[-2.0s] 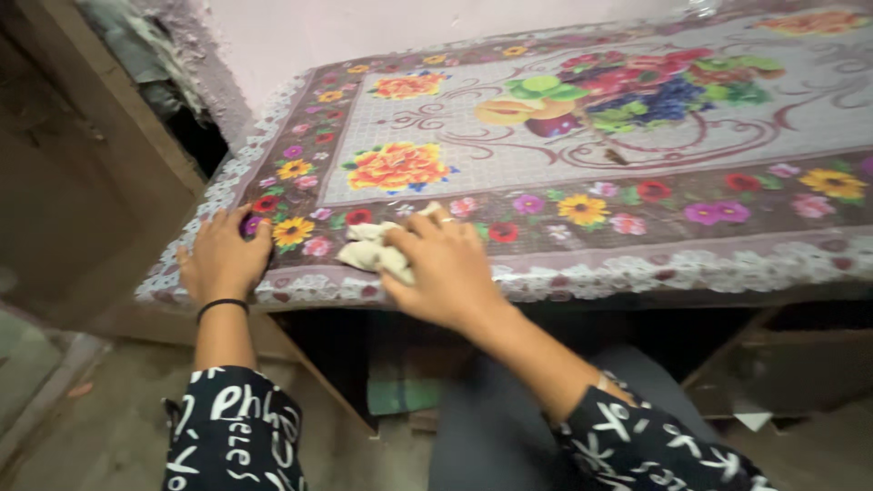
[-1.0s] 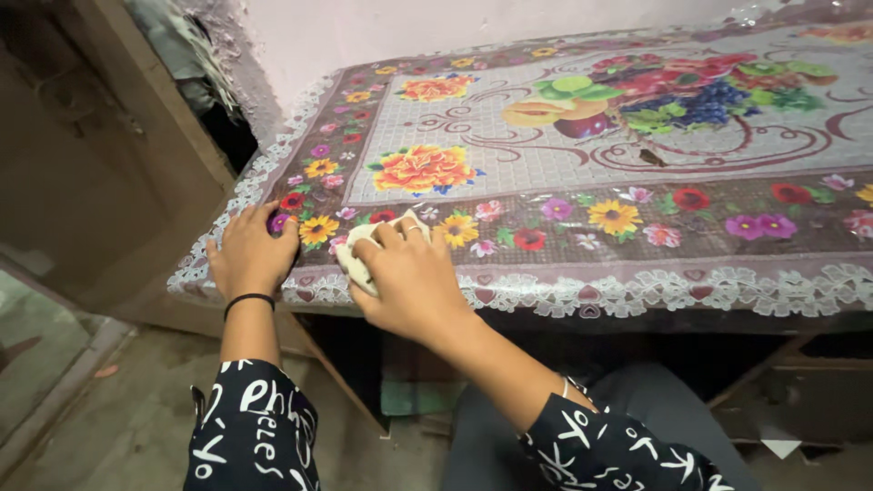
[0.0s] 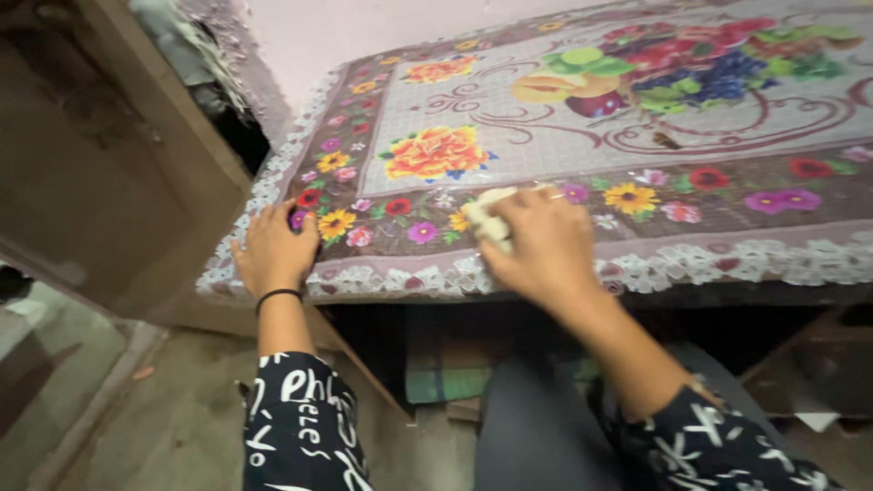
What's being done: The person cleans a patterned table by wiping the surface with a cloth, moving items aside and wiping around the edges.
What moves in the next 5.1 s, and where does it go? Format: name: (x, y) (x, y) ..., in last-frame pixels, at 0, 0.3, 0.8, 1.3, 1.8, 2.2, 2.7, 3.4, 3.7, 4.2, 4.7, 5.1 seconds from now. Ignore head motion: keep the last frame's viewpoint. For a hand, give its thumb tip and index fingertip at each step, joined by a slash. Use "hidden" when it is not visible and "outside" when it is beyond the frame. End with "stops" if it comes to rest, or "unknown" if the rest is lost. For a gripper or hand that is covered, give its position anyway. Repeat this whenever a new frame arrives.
cream wiping cloth: (494, 215) (459, 227) (734, 201) (450, 229) (679, 198) (617, 193) (450, 235) (560, 197) (359, 209) (430, 218) (430, 218) (475, 188)
left hand: (311, 218)/(287, 203) (316, 217)/(294, 199) (329, 215)/(310, 196) (317, 214)/(298, 200) (328, 211)/(310, 198) (327, 219)/(308, 205) (322, 222)/(300, 204) (320, 219)/(299, 202) (314, 220)/(294, 203) (314, 215)/(293, 195) (313, 189)/(281, 165) (498, 198)/(465, 174)
right hand: (484, 240)/(494, 219) (461, 248)/(469, 224) (743, 213)/(764, 193) (443, 252)/(448, 229) (694, 213)/(706, 189) (614, 216)/(625, 191) (465, 256)/(464, 230) (550, 211)/(559, 193) (382, 207)/(380, 199) (539, 198)/(558, 161) (539, 200)/(548, 167) (541, 202)/(547, 170)

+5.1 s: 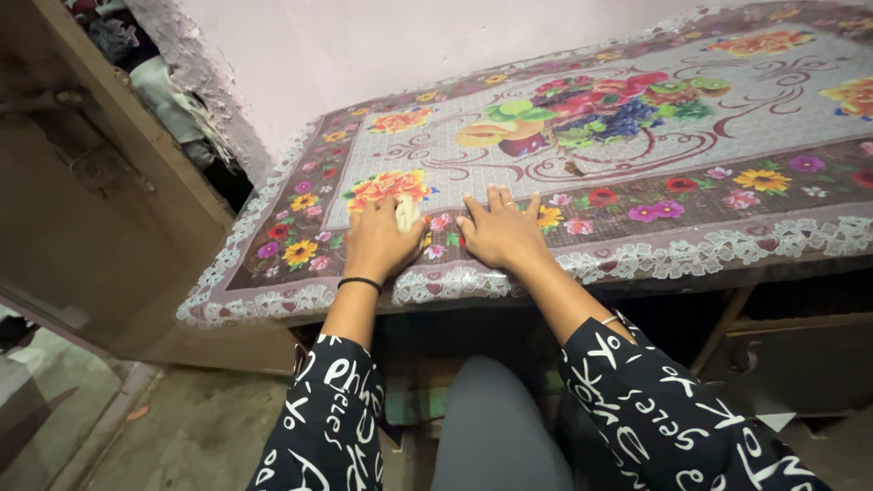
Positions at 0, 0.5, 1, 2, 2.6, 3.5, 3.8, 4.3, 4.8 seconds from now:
cream wiping cloth: (404, 214) (322, 246) (330, 231) (278, 249) (415, 187) (382, 190) (454, 183) (257, 222) (455, 204)
left hand: (426, 221)/(399, 203) (337, 245)/(311, 223) (345, 232)/(320, 232) (292, 240)/(268, 243) (416, 185)/(401, 179) (392, 199)/(370, 183) (463, 192)/(447, 173) (272, 228)/(247, 219) (460, 209)/(440, 194)

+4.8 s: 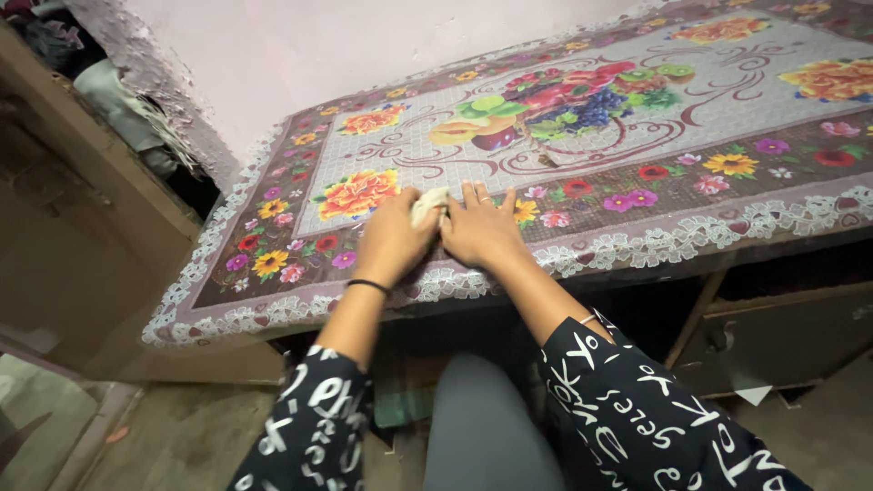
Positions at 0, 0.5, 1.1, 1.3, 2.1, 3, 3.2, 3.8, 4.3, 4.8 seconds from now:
cream wiping cloth: (428, 206) (262, 243) (403, 218) (373, 230) (357, 225) (247, 266) (378, 249) (163, 294) (393, 254) (261, 281)
left hand: (434, 210)/(414, 196) (275, 247)/(248, 239) (408, 219)/(383, 207) (379, 233)/(355, 222) (366, 232)/(345, 232) (261, 276)/(231, 275) (392, 266)/(361, 255) (166, 289)/(139, 302) (396, 264)/(370, 248) (258, 282)/(233, 280)

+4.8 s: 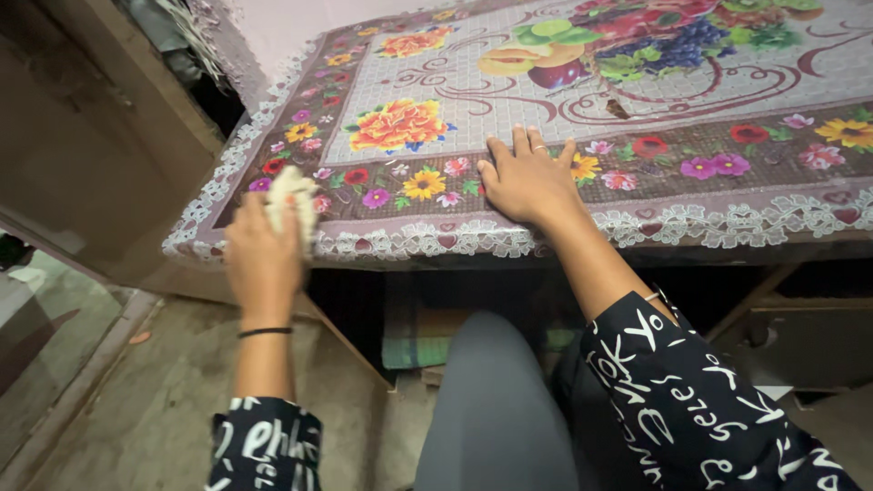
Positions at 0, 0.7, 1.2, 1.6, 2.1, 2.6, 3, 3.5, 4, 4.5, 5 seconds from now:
cream wiping cloth: (292, 205) (473, 174) (440, 101) (368, 100) (365, 99) (359, 77) (376, 66) (409, 53) (424, 13) (433, 43) (440, 37)
left hand: (288, 206)/(263, 200) (480, 160)/(451, 159) (437, 87)/(425, 94) (361, 74)/(345, 87) (352, 62)/(345, 78) (332, 50)/(329, 43) (360, 49)/(369, 45) (399, 77)/(385, 63) (369, 43)/(373, 40) (352, 81)/(351, 81) (362, 80)/(360, 91)
right hand: (484, 168)/(494, 139) (483, 165)/(491, 135) (481, 168)/(492, 138) (486, 164)/(496, 134) (506, 109)/(498, 92) (389, 69)/(372, 29) (385, 82)/(374, 7) (441, 6)/outside outside (397, 107)/(406, 83) (449, 64)/(453, 58)

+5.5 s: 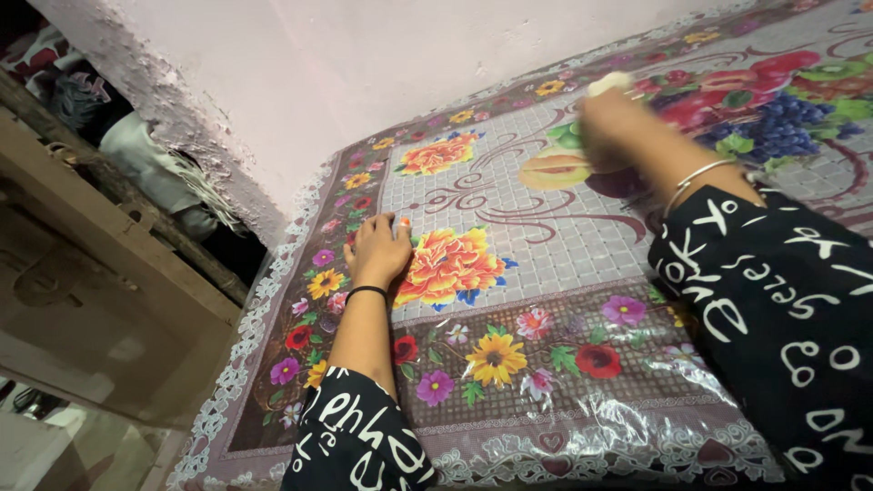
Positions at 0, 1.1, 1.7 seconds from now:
cream wiping cloth: (608, 90) (549, 115) (498, 147)
right hand: (604, 145)/(602, 130) (537, 159)/(540, 156) (545, 160)/(547, 157)

